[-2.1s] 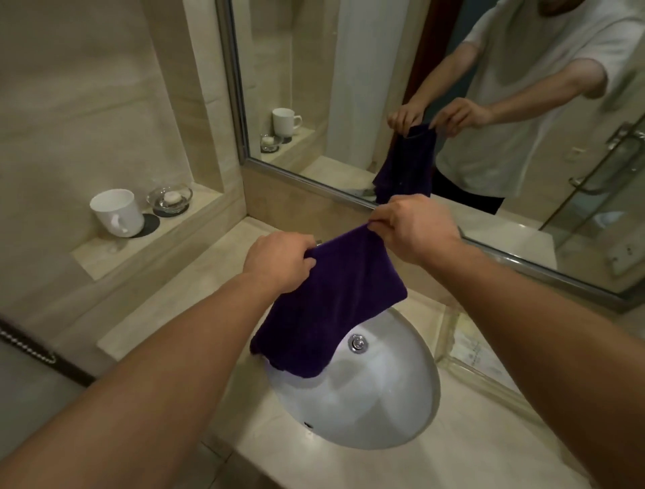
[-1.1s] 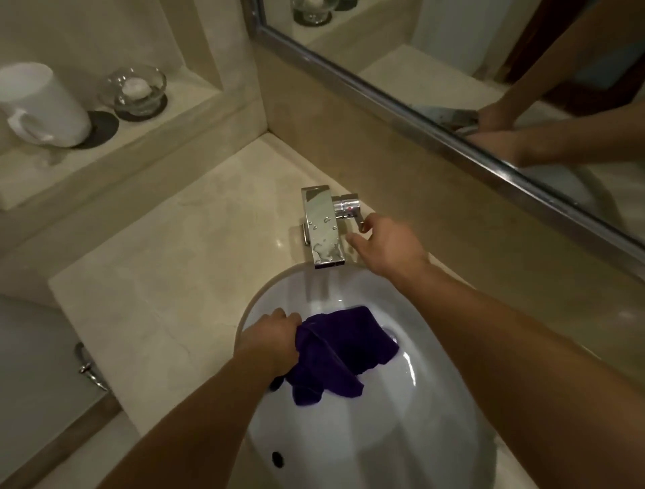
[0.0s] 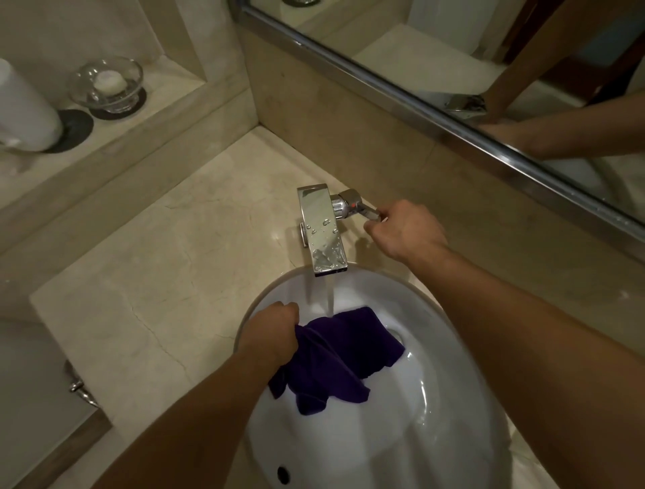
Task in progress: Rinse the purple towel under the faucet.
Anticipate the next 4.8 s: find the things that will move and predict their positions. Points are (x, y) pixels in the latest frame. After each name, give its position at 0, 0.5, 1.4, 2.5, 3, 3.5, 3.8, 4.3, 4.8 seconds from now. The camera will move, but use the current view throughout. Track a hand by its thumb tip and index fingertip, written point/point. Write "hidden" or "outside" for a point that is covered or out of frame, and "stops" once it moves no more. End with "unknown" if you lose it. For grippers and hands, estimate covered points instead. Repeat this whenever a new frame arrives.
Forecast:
purple towel: (335, 357) (326, 345) (336, 316) (332, 302) (330, 331) (328, 311) (337, 321) (335, 323) (332, 310)
left hand: (286, 326)/(293, 323) (297, 289)/(302, 287) (300, 332)/(292, 320) (311, 316)/(317, 292) (321, 340)/(317, 309) (319, 323)/(314, 297) (340, 355)/(329, 301) (330, 318)/(322, 309) (319, 320)/(314, 295)
right hand: (374, 221)/(374, 227) (356, 336)/(354, 317) (357, 328)/(365, 318) (329, 328)/(340, 289) (336, 335)/(335, 295) (322, 316)/(332, 281) (318, 354)/(337, 289) (336, 331)/(340, 306) (322, 334)/(336, 282)

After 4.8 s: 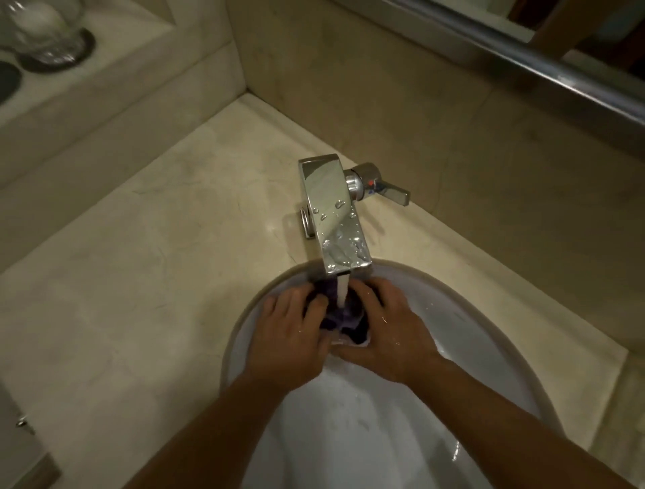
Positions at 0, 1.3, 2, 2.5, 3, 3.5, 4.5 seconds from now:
purple towel: (343, 315) (336, 311) (342, 323) (345, 326) (350, 325) (340, 329) (348, 314)
left hand: (327, 328)/(320, 297) (343, 340)/(333, 287) (334, 310)/(326, 311) (337, 340)/(329, 307) (334, 330)/(326, 307) (341, 345)/(340, 304) (360, 326)/(339, 285)
right hand: (332, 345)/(347, 280) (324, 343)/(336, 274) (338, 328)/(341, 297) (338, 342)/(348, 297) (348, 332)/(354, 302) (324, 335)/(343, 287) (339, 331)/(349, 280)

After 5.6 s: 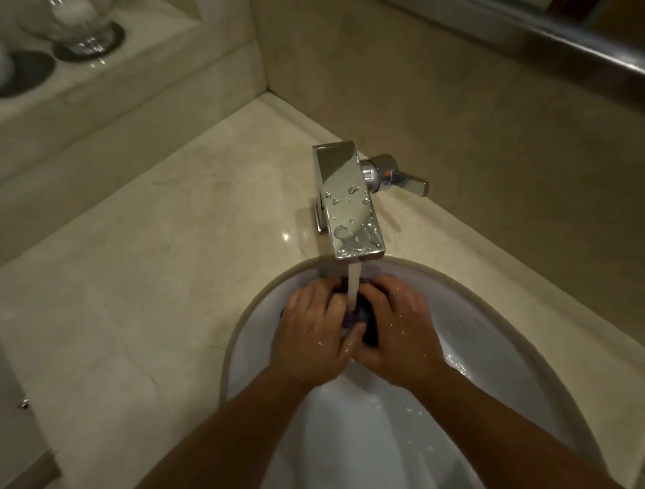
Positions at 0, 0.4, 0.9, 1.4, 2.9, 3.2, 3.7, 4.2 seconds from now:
left hand: (359, 320)/(345, 300) (356, 319)/(339, 310) (355, 318)/(342, 309) (354, 320)/(338, 319) (360, 292)/(347, 295) (350, 303)/(340, 306) (351, 301)/(337, 313) (351, 303)/(344, 305)
right hand: (344, 327)/(358, 285) (355, 329)/(359, 306) (348, 323)/(359, 292) (352, 324)/(355, 308) (365, 295)/(362, 303) (376, 300)/(372, 304) (363, 306)/(365, 303) (364, 305)/(362, 306)

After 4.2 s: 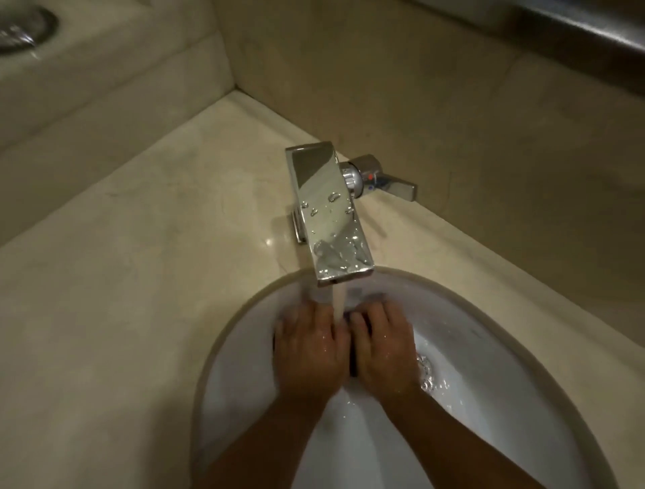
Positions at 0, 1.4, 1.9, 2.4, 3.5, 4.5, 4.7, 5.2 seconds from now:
purple towel: (352, 343) (348, 355) (338, 349) (360, 384) (364, 427) (364, 427) (364, 427) (351, 377)
chrome faucet lever handle: (397, 187) (397, 187) (397, 187) (397, 187) (397, 187) (388, 189) (384, 181) (384, 181)
left hand: (338, 317)/(330, 319) (343, 336)/(336, 326) (384, 453)/(378, 456) (352, 360)/(339, 344) (343, 389)/(317, 273) (343, 371)/(322, 264) (339, 383)/(329, 279) (325, 417)/(326, 334)
right hand: (352, 318)/(349, 319) (351, 336)/(350, 318) unknown

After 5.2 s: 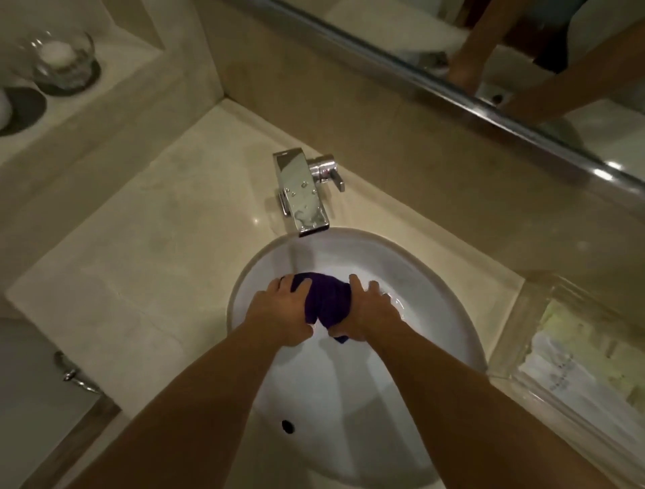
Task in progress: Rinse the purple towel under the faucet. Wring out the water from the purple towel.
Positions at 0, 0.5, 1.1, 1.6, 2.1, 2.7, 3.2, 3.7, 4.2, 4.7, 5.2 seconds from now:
purple towel: (326, 299) (331, 289) (338, 281) (338, 292) (341, 293) (349, 349) (359, 290) (464, 261) (466, 253) (392, 288) (503, 280)
left hand: (311, 325)/(309, 276) (320, 311)/(322, 265) (331, 285)/(329, 279) (324, 295)/(326, 280) (319, 301)/(332, 269) (434, 354)/(432, 284) (391, 358)/(415, 319) (443, 236)/(455, 228) (427, 265)/(450, 231) (418, 220)/(455, 320) (405, 368)/(416, 311)
right hand: (330, 335)/(351, 280) (323, 314)/(343, 274) (333, 285)/(336, 275) (340, 311)/(343, 278) (362, 314)/(364, 277) (444, 309)/(447, 262) (455, 275)/(468, 218) (440, 288)/(446, 285) (469, 278)/(472, 247) (521, 220)/(583, 115) (599, 257)/outside

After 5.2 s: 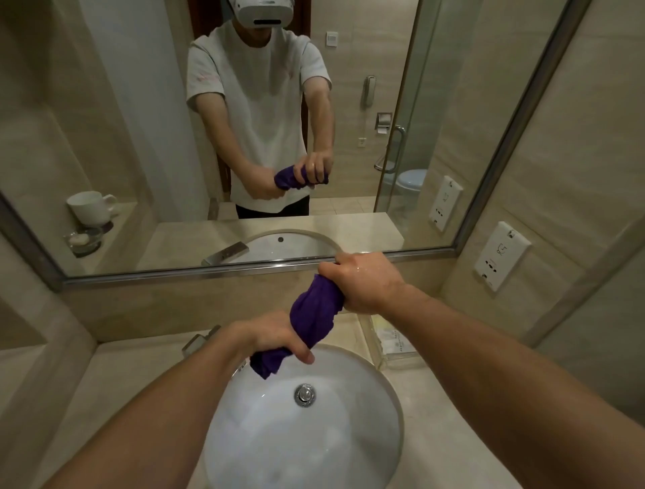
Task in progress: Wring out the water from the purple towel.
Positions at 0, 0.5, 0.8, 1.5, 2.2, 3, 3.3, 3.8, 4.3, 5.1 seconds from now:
purple towel: (307, 318) (301, 318) (304, 324) (307, 299) (312, 308) (306, 346) (299, 347) (302, 319) (287, 324) (301, 314)
left hand: (311, 365)/(301, 346) (275, 312)/(274, 305) (273, 313)/(275, 306) (285, 335)/(300, 308) (281, 317)/(275, 318) (316, 305)/(351, 325) (344, 351)/(336, 346) (304, 321)/(302, 319) (306, 341)/(296, 332) (302, 316)/(301, 314)
right hand: (329, 295)/(321, 270) (312, 352)/(320, 346) (308, 359)/(316, 356) (345, 319)/(333, 295) (334, 327)/(333, 312) (329, 314)/(317, 294) (337, 304)/(320, 289) (331, 352)/(331, 340) (325, 321)/(299, 273) (338, 347)/(338, 337)

